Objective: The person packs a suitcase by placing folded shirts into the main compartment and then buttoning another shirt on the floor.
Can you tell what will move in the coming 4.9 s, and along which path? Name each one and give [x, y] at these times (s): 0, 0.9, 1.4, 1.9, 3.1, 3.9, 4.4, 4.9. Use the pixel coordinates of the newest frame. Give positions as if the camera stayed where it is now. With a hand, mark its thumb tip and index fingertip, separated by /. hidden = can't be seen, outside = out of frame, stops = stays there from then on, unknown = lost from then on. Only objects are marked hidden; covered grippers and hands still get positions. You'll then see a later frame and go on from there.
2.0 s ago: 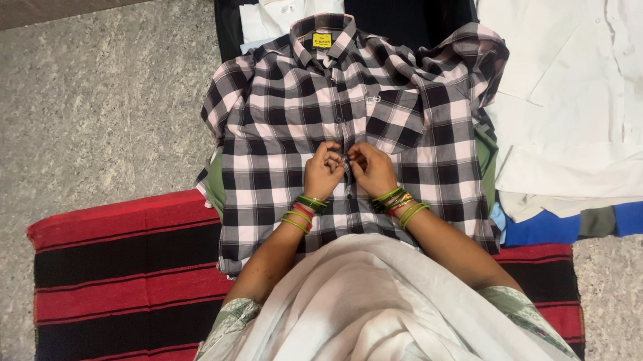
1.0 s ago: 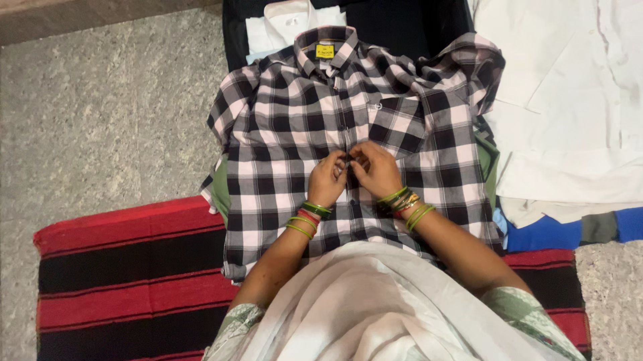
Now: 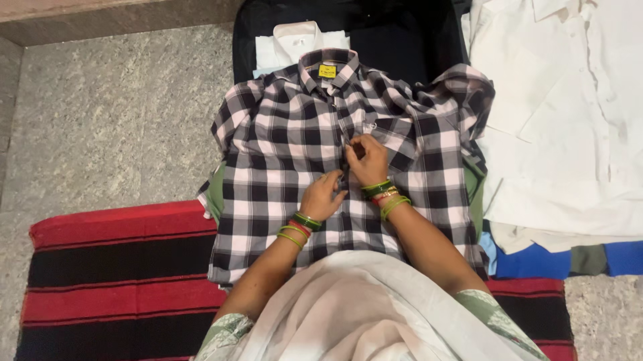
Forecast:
left hand: [345, 193]/[341, 171] [334, 143]/[334, 130] [341, 147]/[341, 142] [337, 147]/[337, 142] [335, 149]/[336, 143] [338, 147]/[333, 141] [336, 149]/[327, 146] [334, 150]/[324, 148]

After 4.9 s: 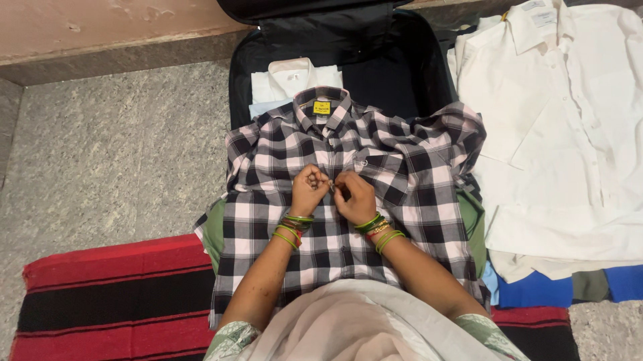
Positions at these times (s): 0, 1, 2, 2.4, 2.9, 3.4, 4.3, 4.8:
pink and black plaid shirt: [339, 211] [340, 214] [350, 247] [352, 256] [353, 246] stops
left hand: [329, 181]/[319, 180] [284, 184]/[280, 181] [240, 281]/[234, 269] [299, 245]/[293, 224] [338, 203]/[338, 197] [337, 202]/[335, 199] [339, 197]/[341, 194] [341, 199]/[344, 199]
right hand: [337, 188]/[338, 181] [418, 168]/[423, 163] [473, 264]/[471, 254] [403, 231]/[403, 205] [343, 210]/[350, 195] [343, 207]/[344, 195] [353, 200]/[350, 190] [349, 202]/[349, 194]

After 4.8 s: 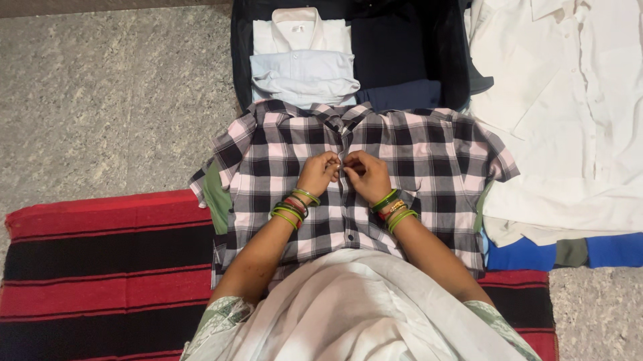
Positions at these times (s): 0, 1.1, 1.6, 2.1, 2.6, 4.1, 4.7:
pink and black plaid shirt: [349, 214] [348, 215] [348, 215] [349, 210] [345, 199] [341, 190] [339, 192]
left hand: [337, 165]/[339, 165] [337, 165]/[338, 165] [336, 169]/[333, 158] [339, 178]/[342, 165] [330, 133]/[332, 125] [331, 133]/[329, 120] [330, 124]/[329, 118]
right hand: [346, 168]/[347, 160] [345, 170]/[347, 161] [348, 167]/[348, 159] [357, 146]/[357, 130] [355, 126]/[348, 117] [336, 127]/[340, 117] [339, 126]/[343, 116]

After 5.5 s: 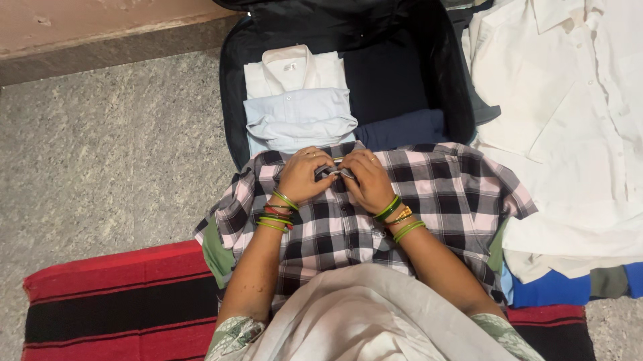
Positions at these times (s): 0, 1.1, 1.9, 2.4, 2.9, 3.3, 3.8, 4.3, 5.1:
pink and black plaid shirt: [349, 242] [355, 244] [358, 244] [345, 256] [348, 259] [347, 252] [347, 257] [348, 256] [349, 247]
left hand: [334, 178]/[331, 169] [336, 170]/[327, 148] [337, 171]/[324, 145] [306, 175]/[304, 166] [364, 240]/[367, 219] [301, 197]/[321, 185] [350, 234]/[349, 215] [331, 214]/[349, 227] [343, 210]/[342, 208]
right hand: [344, 176]/[343, 165] [510, 209]/[524, 186] [634, 196]/[630, 217] [481, 238]/[478, 210] [450, 276]/[442, 254] [367, 191]/[358, 179] [370, 219]/[367, 212] [374, 247]/[384, 246] [355, 231]/[356, 219]

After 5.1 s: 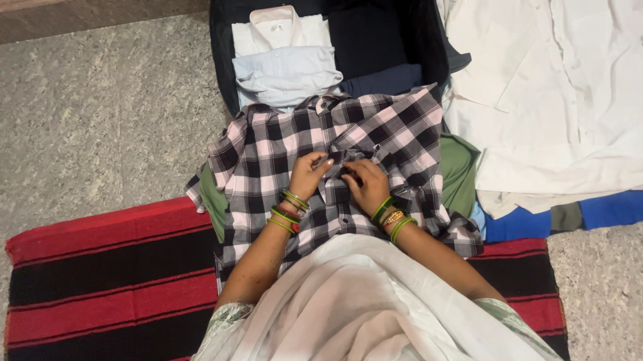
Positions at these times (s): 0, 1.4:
left hand: [332, 162]/[331, 161] [340, 180]/[339, 172]

